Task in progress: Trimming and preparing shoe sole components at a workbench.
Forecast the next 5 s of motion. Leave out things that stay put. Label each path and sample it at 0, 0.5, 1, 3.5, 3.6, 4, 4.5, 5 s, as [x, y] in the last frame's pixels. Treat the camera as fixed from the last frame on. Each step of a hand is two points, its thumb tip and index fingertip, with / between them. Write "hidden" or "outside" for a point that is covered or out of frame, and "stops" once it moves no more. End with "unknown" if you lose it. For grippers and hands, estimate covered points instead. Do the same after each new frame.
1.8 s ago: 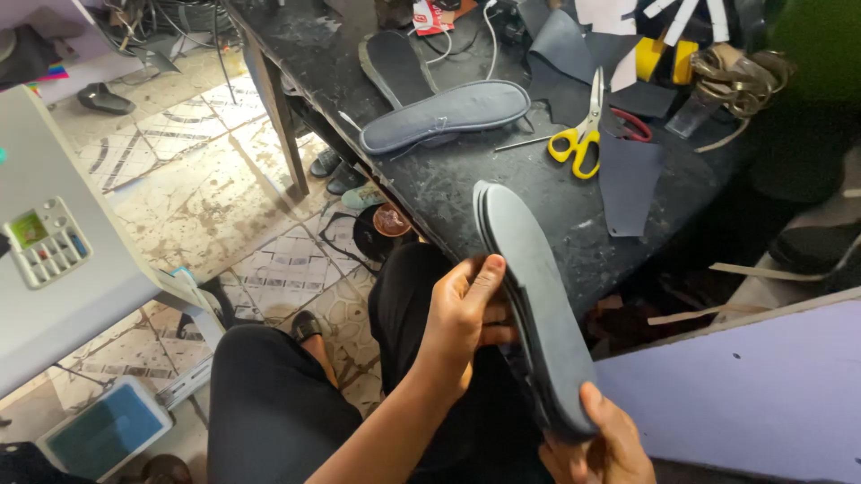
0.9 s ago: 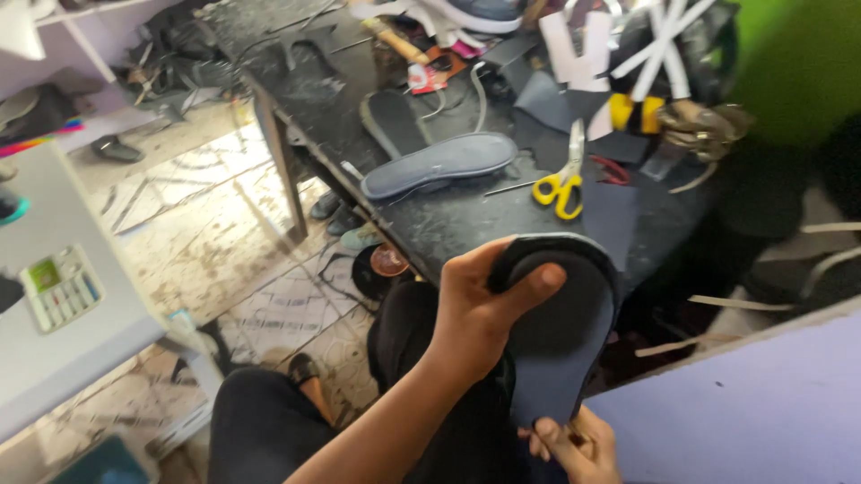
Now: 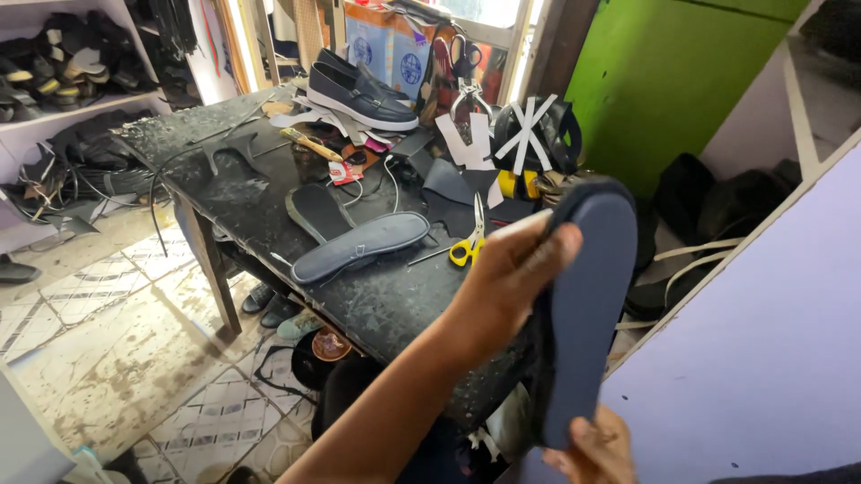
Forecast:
dark layered shoe sole with edge strip: [584, 312] [674, 268] [728, 265] [485, 308] [459, 307] [381, 266] [410, 281] [488, 287]
left hand: [569, 238]/[576, 270] [564, 210]/[593, 208] [582, 253]/[604, 179] [442, 233]/[444, 238] [398, 232]/[419, 238] [388, 302]/[387, 276] [414, 293]/[413, 278] [500, 299]/[493, 285]
right hand: [581, 421]/[555, 411] [797, 378]/[735, 334] outside/[828, 345] unknown

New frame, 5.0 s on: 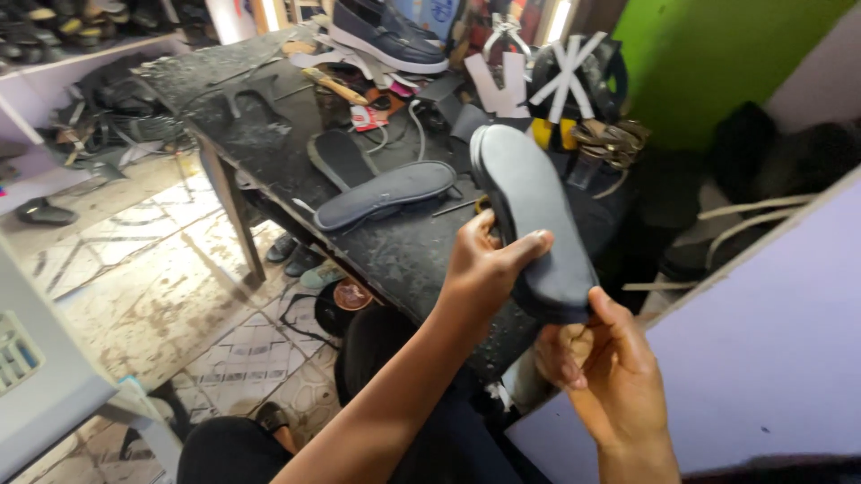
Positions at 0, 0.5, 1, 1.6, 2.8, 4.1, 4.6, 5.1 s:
dark layered shoe sole with edge strip: [535, 222] [612, 208] [596, 211] [611, 227] [445, 264] [654, 315] [649, 318] [641, 318]
left hand: [547, 235]/[540, 222] [628, 223]/[616, 216] [613, 238]/[601, 225] [618, 241]/[616, 231] [388, 253]/[399, 247] [642, 305]/[642, 285] [619, 290]/[639, 299] [628, 295]/[634, 299]
right hand: [605, 294]/[566, 335] [683, 303]/[635, 326] [654, 310]/[617, 337] [683, 310]/[631, 335] [470, 328]/[471, 333] [763, 278]/[703, 266] [736, 291]/[691, 273] [724, 286]/[684, 265]

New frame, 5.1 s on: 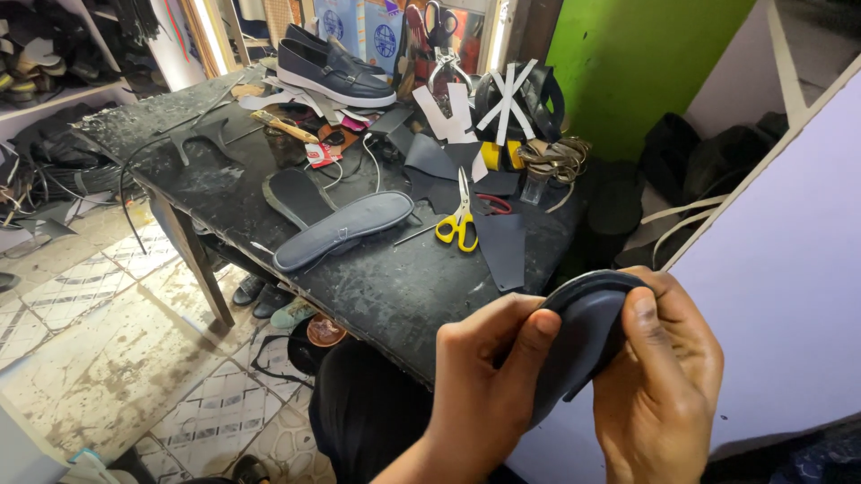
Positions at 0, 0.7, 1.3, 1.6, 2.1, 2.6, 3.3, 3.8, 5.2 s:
dark layered shoe sole with edge strip: [579, 336] [555, 359] [527, 380] [521, 379] [455, 288] [477, 290] [478, 278] [474, 292] [440, 386]
left hand: [560, 317]/[571, 318] [544, 303]/[521, 319] [532, 312]/[514, 297] [519, 297]/[503, 298] [331, 195]/[336, 198] [326, 258]/[349, 246] [338, 281]/[368, 278] [311, 284]/[331, 296] [445, 283]/[441, 271]
right hand: [648, 297]/[613, 280] [592, 295]/[567, 295] [561, 319]/[545, 304] [549, 308]/[539, 291] [597, 325]/[527, 309] [573, 318]/[569, 295] [552, 305]/[554, 277] [588, 307]/[587, 285] [504, 278]/[495, 306]

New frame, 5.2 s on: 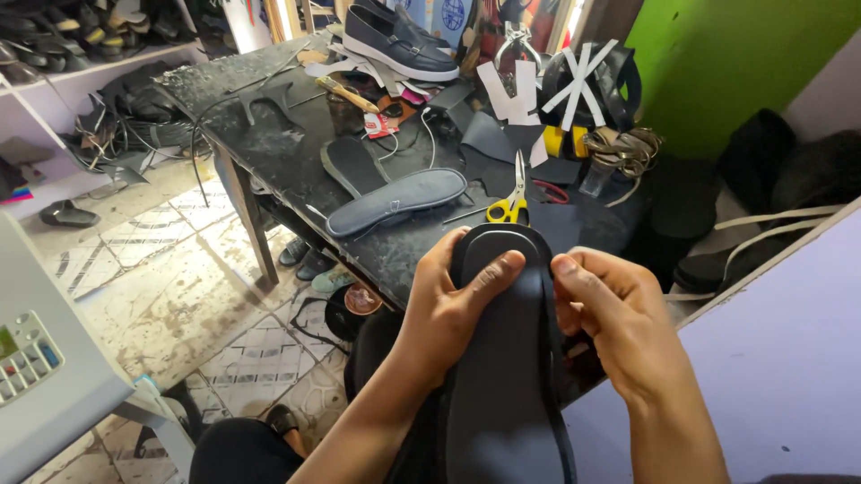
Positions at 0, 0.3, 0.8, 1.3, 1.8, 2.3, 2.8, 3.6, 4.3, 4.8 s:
dark layered shoe sole with edge strip: [504, 360] [512, 363] [511, 368] [492, 356] [434, 287] [313, 151] [272, 105] [283, 104] stops
left hand: [517, 260]/[511, 248] [530, 269]/[524, 259] [538, 291]/[527, 283] [516, 311]/[501, 300] [416, 253]/[422, 234] [297, 177]/[272, 173] [267, 115]/[250, 120] [310, 194]/[302, 173] [412, 338]/[410, 318] [387, 302]/[385, 287]
right hand: [574, 263]/[559, 290] [575, 275]/[569, 300] [562, 303]/[557, 300] [529, 308]/[510, 303] [470, 221]/[467, 236] [428, 180]/[421, 192] [420, 190]/[419, 200] [429, 172]/[428, 176] [432, 333]/[411, 320] [363, 387]/[378, 302]

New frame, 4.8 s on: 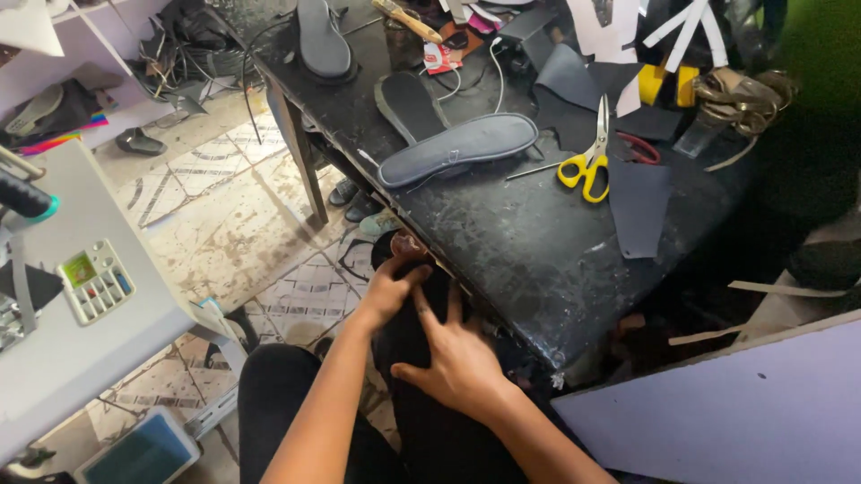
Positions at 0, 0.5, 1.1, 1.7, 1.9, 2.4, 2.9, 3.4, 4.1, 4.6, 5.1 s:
gray-blue insole with loose thread: [457, 149] [457, 149] [465, 146] [463, 172] [465, 167] [474, 157] [597, 74] [537, 187] [516, 243] [515, 238] [501, 252]
flat black sole with gray border: [410, 108] [410, 108] [410, 108] [393, 141] [399, 132] [393, 135] [423, 154] stops
left hand: [428, 272]/[427, 255] [424, 274]/[427, 259] [416, 166]/[392, 134] [438, 182]/[425, 172] [438, 182]/[428, 172] [398, 134]/[444, 149] [458, 176]/[458, 151] [482, 184]/[494, 196] [448, 231]/[459, 261] [488, 252]/[499, 275] [475, 251]/[485, 275]
right hand: [396, 369]/[419, 277] [431, 349]/[438, 328] [540, 253]/[543, 243] [540, 255]/[536, 247] [540, 247]/[536, 237] [463, 177]/[448, 137] [588, 50]/[584, 41] [628, 182]/[588, 169] [732, 293]/[690, 308] [552, 289]/[562, 279] [537, 291]/[541, 292]

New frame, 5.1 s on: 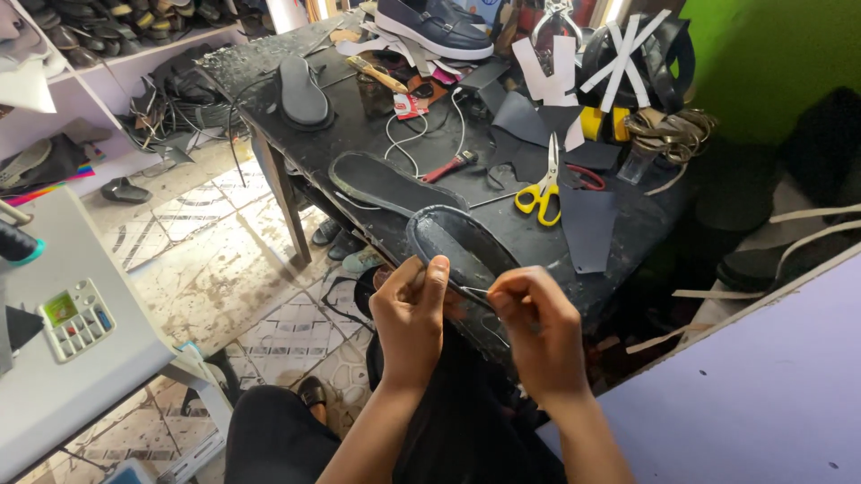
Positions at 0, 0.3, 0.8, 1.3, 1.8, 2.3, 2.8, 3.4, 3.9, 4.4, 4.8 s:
gray-blue insole with loose thread: [467, 262] [491, 329] [491, 331] [499, 322] [487, 316] [492, 308] [504, 304] stops
yellow-handled scissors: [545, 187] [545, 187] [545, 187] [545, 187] [539, 180] [552, 181] [556, 333] [577, 233] [598, 228] [559, 345] [538, 340]
left hand: [440, 258]/[451, 280] [472, 278]/[465, 251] [459, 283]/[462, 269] [464, 289]/[460, 265] [464, 308]/[472, 298] [468, 290]/[469, 286] [476, 274]/[486, 267] [478, 271]/[481, 264] [477, 273]/[482, 265] [479, 265]/[491, 260] [482, 267]/[495, 268]
right hand: [495, 289]/[499, 290] [506, 279]/[500, 288] [511, 289]/[504, 292] [517, 264]/[511, 270] [528, 194]/[544, 198] [553, 185]/[564, 200] [587, 362]/[578, 345] [588, 271]/[580, 244] [600, 262]/[604, 251] [571, 402]/[601, 373] [548, 397]/[569, 358]

